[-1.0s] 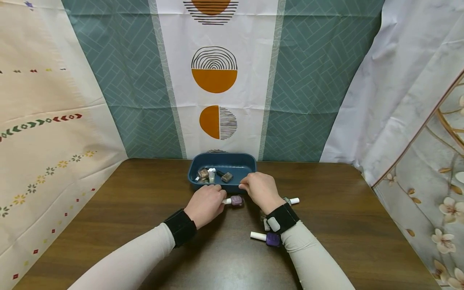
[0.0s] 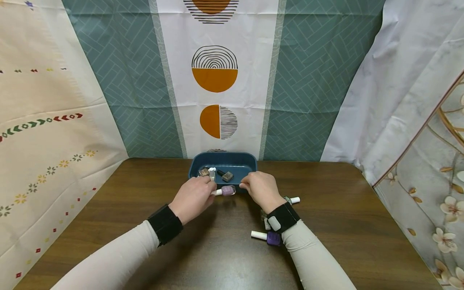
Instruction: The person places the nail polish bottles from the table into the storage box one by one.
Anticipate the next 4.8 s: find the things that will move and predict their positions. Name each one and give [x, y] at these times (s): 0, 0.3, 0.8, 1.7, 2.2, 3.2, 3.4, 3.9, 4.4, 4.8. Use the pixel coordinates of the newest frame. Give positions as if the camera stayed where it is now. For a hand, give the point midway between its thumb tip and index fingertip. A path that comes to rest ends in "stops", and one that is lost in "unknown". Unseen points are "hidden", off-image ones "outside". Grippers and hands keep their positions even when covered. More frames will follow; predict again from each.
mauve nail polish bottle with white cap: [225, 191] [224, 186] [224, 179] [229, 174] [229, 178] [225, 181] [224, 181] hidden hidden hidden
left hand: [211, 196] [210, 191] [210, 183] [218, 175] stops

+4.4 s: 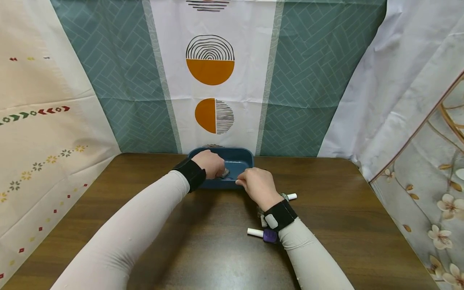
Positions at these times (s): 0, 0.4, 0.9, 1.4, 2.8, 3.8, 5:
left hand: [215, 177] [215, 174] [211, 167] [200, 167] [200, 183] stops
right hand: [234, 183] [234, 182] [234, 182] [234, 183] [235, 183] [238, 178] [283, 187]

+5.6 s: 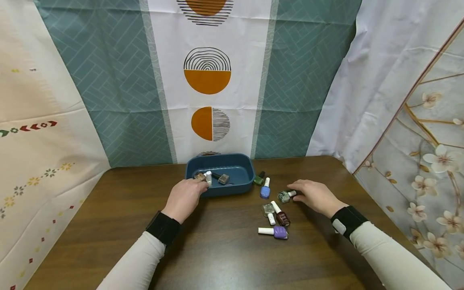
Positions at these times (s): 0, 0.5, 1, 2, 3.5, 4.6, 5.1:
silver glitter nail polish bottle with white cap: [286, 196] [286, 196] [286, 197] [284, 195] [263, 174] [244, 171] [239, 173]
right hand: [288, 194] [287, 197] [289, 199] [289, 196] [267, 176] [248, 173] [244, 173]

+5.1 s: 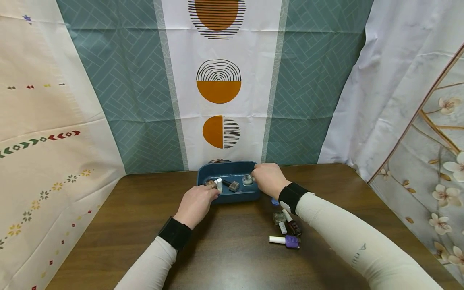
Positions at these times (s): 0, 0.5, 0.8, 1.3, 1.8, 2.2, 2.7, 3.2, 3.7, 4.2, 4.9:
right hand: [254, 180] [253, 180] [251, 180] [251, 181] [250, 182] [251, 182] [251, 184] [248, 182] [246, 174] [252, 172] [269, 173]

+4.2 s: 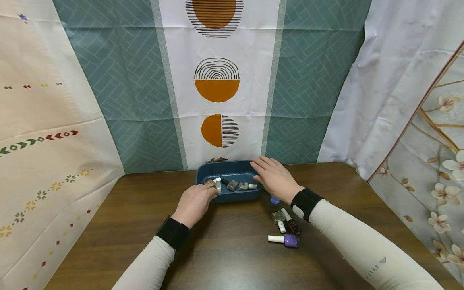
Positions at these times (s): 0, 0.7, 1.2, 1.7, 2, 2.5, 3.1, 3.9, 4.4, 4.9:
right hand: [251, 171] [268, 172] [272, 174] [270, 177] [270, 178] [271, 182] [271, 184] [272, 186] stops

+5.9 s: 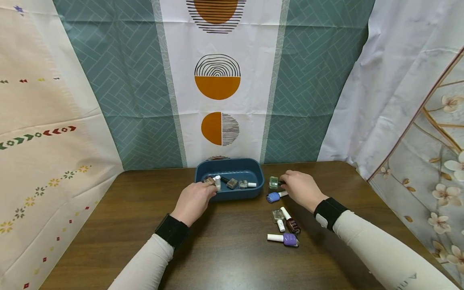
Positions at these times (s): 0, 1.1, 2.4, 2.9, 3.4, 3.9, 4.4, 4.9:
green nail polish bottle with black cap: [276, 182] [259, 175] [239, 177] [233, 183] [230, 184] stops
right hand: [281, 185] [263, 178] [245, 181] [238, 185] [234, 185] stops

